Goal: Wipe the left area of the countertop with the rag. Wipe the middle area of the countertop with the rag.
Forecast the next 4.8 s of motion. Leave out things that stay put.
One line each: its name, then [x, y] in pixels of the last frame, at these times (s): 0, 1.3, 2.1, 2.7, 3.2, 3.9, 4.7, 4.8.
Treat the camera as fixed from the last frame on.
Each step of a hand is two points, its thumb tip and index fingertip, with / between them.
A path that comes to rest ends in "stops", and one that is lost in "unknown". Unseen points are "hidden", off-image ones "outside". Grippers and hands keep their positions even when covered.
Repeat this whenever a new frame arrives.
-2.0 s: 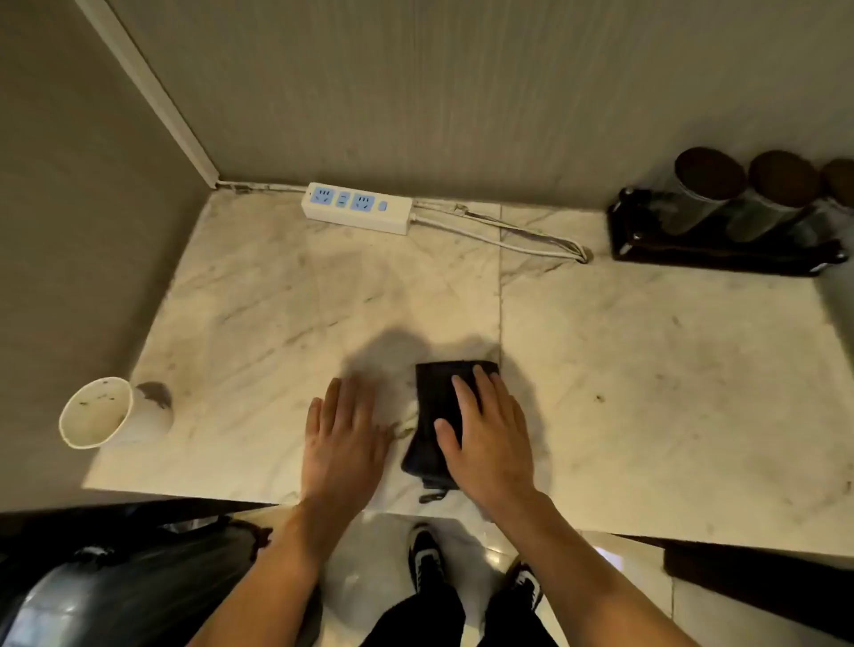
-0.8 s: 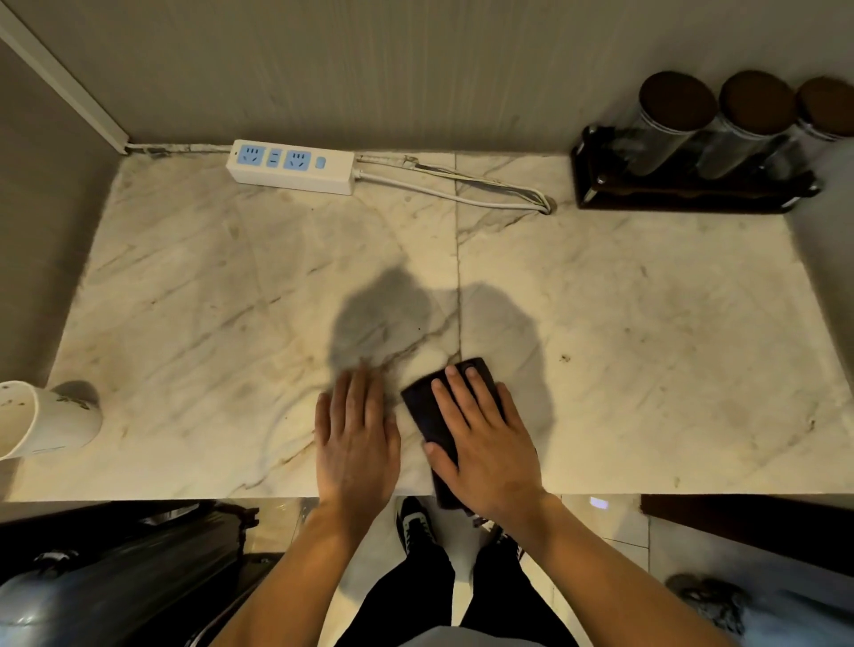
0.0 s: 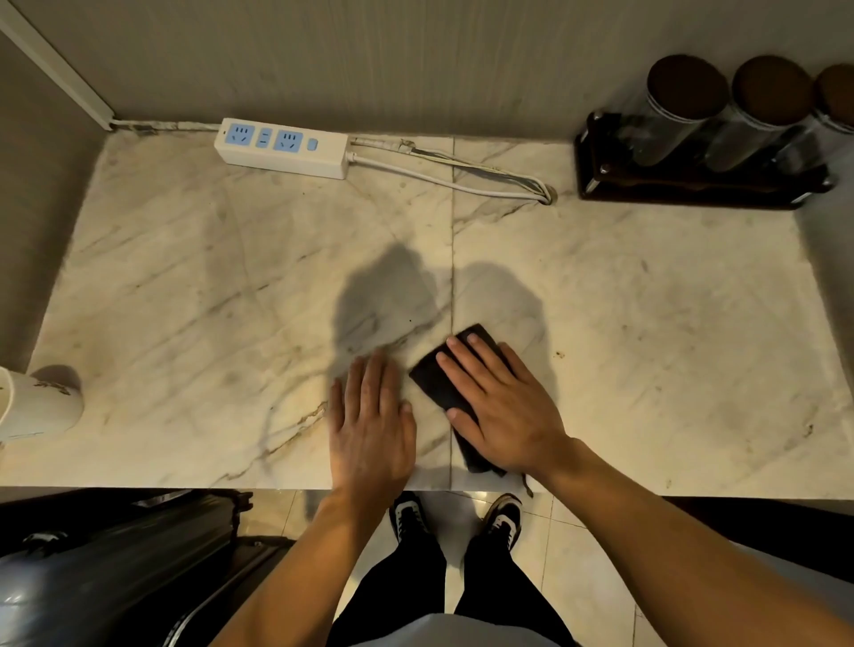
dark folded rag: [463, 394] [483, 263] [511, 261] [530, 301] [538, 366] [551, 422] [573, 395] [575, 384]
left hand: [402, 403]/[385, 361] [447, 366]/[424, 326] [444, 364]/[424, 325] [443, 365]/[423, 327] [445, 361]/[425, 321] [463, 364]/[443, 334] [494, 343]/[468, 306] [496, 344]/[469, 306]
right hand: [449, 405]/[447, 350] [465, 256]/[474, 216] [490, 249]/[517, 215] [506, 291]/[541, 258] [516, 352]/[550, 317] [529, 426]/[547, 374] [563, 408]/[548, 355] [563, 398]/[548, 345]

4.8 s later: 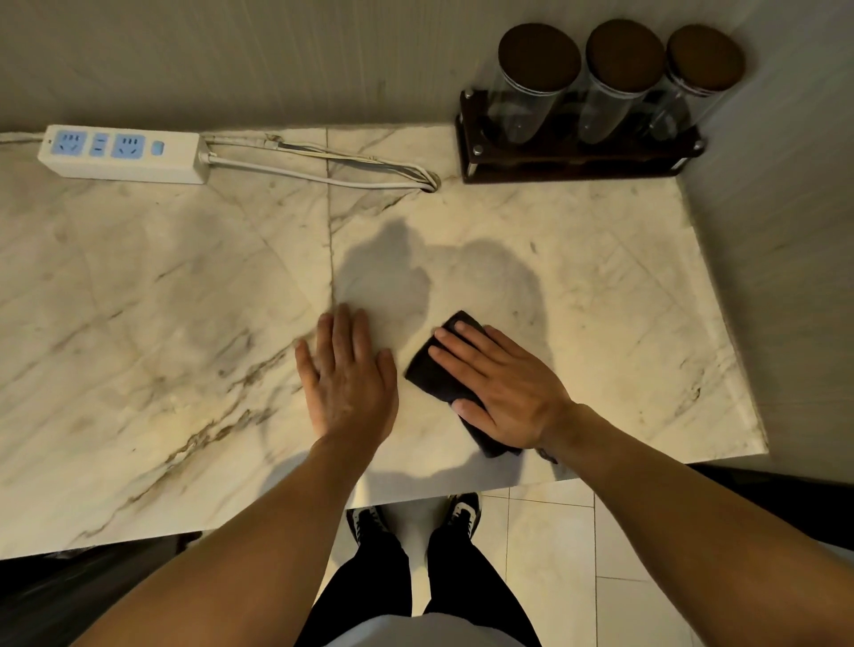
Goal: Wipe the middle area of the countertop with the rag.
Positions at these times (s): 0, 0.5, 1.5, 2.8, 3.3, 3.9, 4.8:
dark folded rag: [467, 380] [463, 322] [482, 244] [523, 355] [531, 394] [554, 411] [553, 339]
left hand: [380, 348]/[351, 311] [380, 352]/[352, 317] [383, 353]/[352, 319] [381, 350]/[364, 311] [397, 362]/[378, 319] [472, 380]/[448, 340] [471, 383]/[449, 342]
right hand: [456, 396]/[438, 342] [449, 331]/[438, 282] [464, 228]/[488, 194] [503, 340]/[545, 309] [510, 381]/[546, 345] [536, 418]/[541, 361] [535, 341]/[533, 290]

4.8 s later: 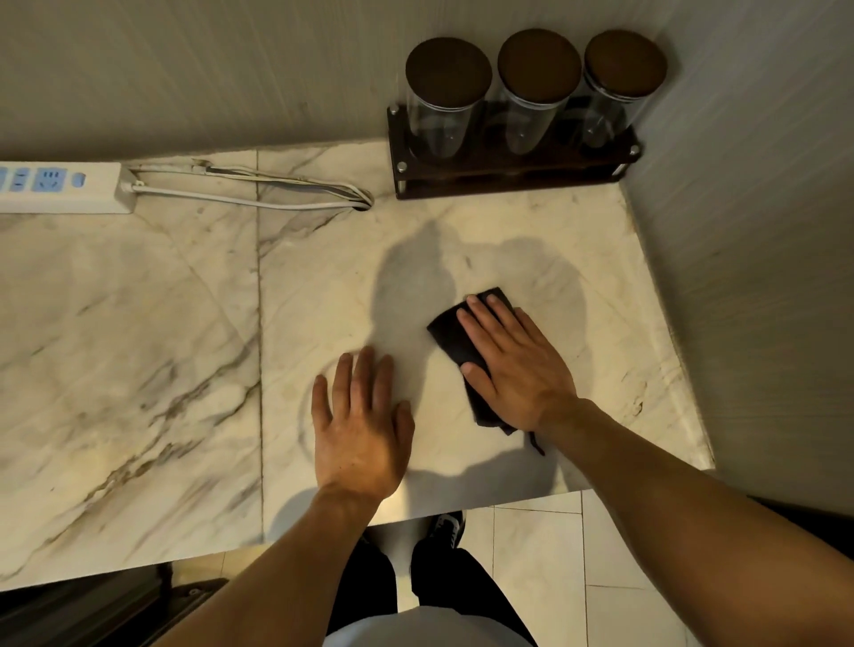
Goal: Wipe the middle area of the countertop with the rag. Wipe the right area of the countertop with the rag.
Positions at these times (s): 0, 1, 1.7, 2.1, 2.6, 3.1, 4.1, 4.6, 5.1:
dark folded rag: [486, 356] [491, 253] [521, 282] [527, 343] [537, 413] [556, 435] [557, 352] [547, 297] [543, 247]
left hand: [401, 406]/[380, 363] [401, 404]/[378, 363] [401, 404]/[381, 361] [403, 401]/[380, 358] [400, 404]/[382, 362] [432, 398]/[420, 354] [470, 390]/[445, 345] stops
right hand: [466, 359]/[466, 307] [470, 238]/[495, 203] [502, 268]/[549, 246] [505, 328]/[554, 304] [496, 401]/[556, 360] [524, 440]/[547, 374] [534, 365]/[533, 302] [522, 306]/[529, 249] [517, 237]/[542, 194]

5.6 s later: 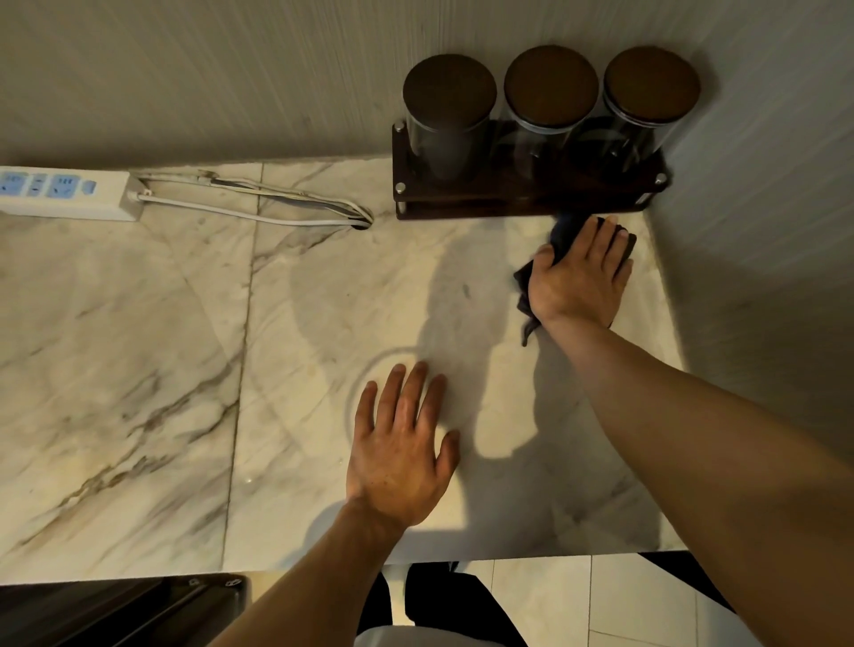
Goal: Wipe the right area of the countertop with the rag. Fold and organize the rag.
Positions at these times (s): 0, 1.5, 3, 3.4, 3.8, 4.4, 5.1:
dark folded rag: [572, 269] [628, 399] [622, 620] outside outside [143, 482] [151, 456]
left hand: [452, 431]/[432, 380] [450, 430]/[432, 379] [379, 531]/[374, 468] [393, 581]/[413, 557] [255, 567]/[258, 576] [82, 530]/[106, 491] [100, 499]/[83, 465]
right hand: [554, 247]/[600, 220] [621, 385]/[663, 352] [648, 600]/[644, 570] [497, 644]/[474, 623] [373, 607]/[303, 613] [188, 451]/[179, 416] [185, 391]/[186, 361]

